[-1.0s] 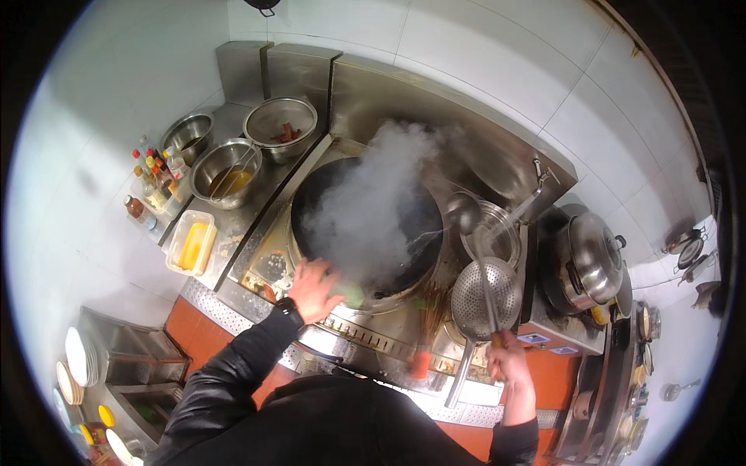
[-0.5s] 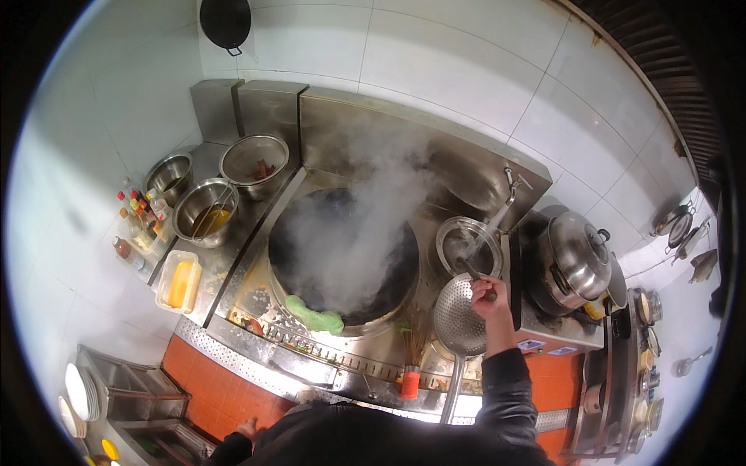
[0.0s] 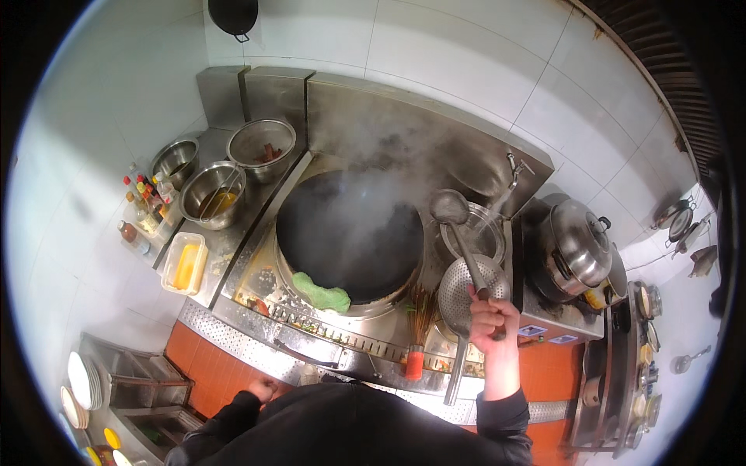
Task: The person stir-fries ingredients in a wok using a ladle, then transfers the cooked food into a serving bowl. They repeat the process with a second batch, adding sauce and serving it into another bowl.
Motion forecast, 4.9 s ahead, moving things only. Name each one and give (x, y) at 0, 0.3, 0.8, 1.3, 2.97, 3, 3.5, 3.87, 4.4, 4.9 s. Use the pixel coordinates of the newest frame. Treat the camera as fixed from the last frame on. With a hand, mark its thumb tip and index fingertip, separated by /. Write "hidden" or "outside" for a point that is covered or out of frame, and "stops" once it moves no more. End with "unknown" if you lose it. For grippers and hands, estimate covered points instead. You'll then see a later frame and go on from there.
long-handled steel ladle: (469, 259) (434, 287) (483, 252) (470, 247) (465, 330) stops
bamboo wok brush with red handle: (417, 333) (417, 333) (417, 333) (417, 333) (433, 339) (433, 336) (427, 256) (349, 227) (364, 213) (357, 218)
left hand: (274, 386)/(273, 385) (282, 389)/(279, 386) (272, 407)/(266, 405) (267, 411)/(261, 410) (273, 409)/(269, 405) (273, 409)/(269, 406) (284, 404)/(281, 405) (276, 430)/(274, 432) (278, 422)/(279, 425) (269, 421)/(268, 423)
right hand: (496, 301)/(472, 288) (466, 358)/(448, 338) (483, 273)/(484, 275) (490, 283)/(475, 272) (459, 360)/(450, 348) (461, 357)/(452, 344) (473, 297)/(465, 262) (365, 266)/(367, 237) (383, 253)/(380, 226) (368, 259)/(368, 237)

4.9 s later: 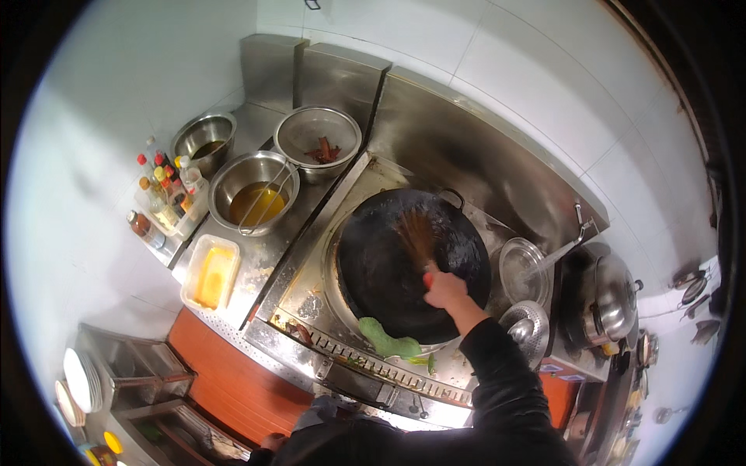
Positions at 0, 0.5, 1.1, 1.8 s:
long-handled steel ladle: (520, 334) (520, 334) (520, 334) (522, 354)
bamboo wok brush with red handle: (421, 246) (520, 281) (458, 375) (458, 375)
large black wok: (414, 266) (414, 266) (412, 263) (432, 277)
green cloth: (388, 340) (388, 340) (373, 324) (373, 331)
left hand: (287, 437)/(284, 436) (362, 377)/(366, 361) (365, 308)/(367, 307) (361, 318)/(356, 320)
right hand: (430, 295)/(431, 270) (516, 339)/(531, 307) (455, 414)/(479, 403) (492, 420)/(500, 407)

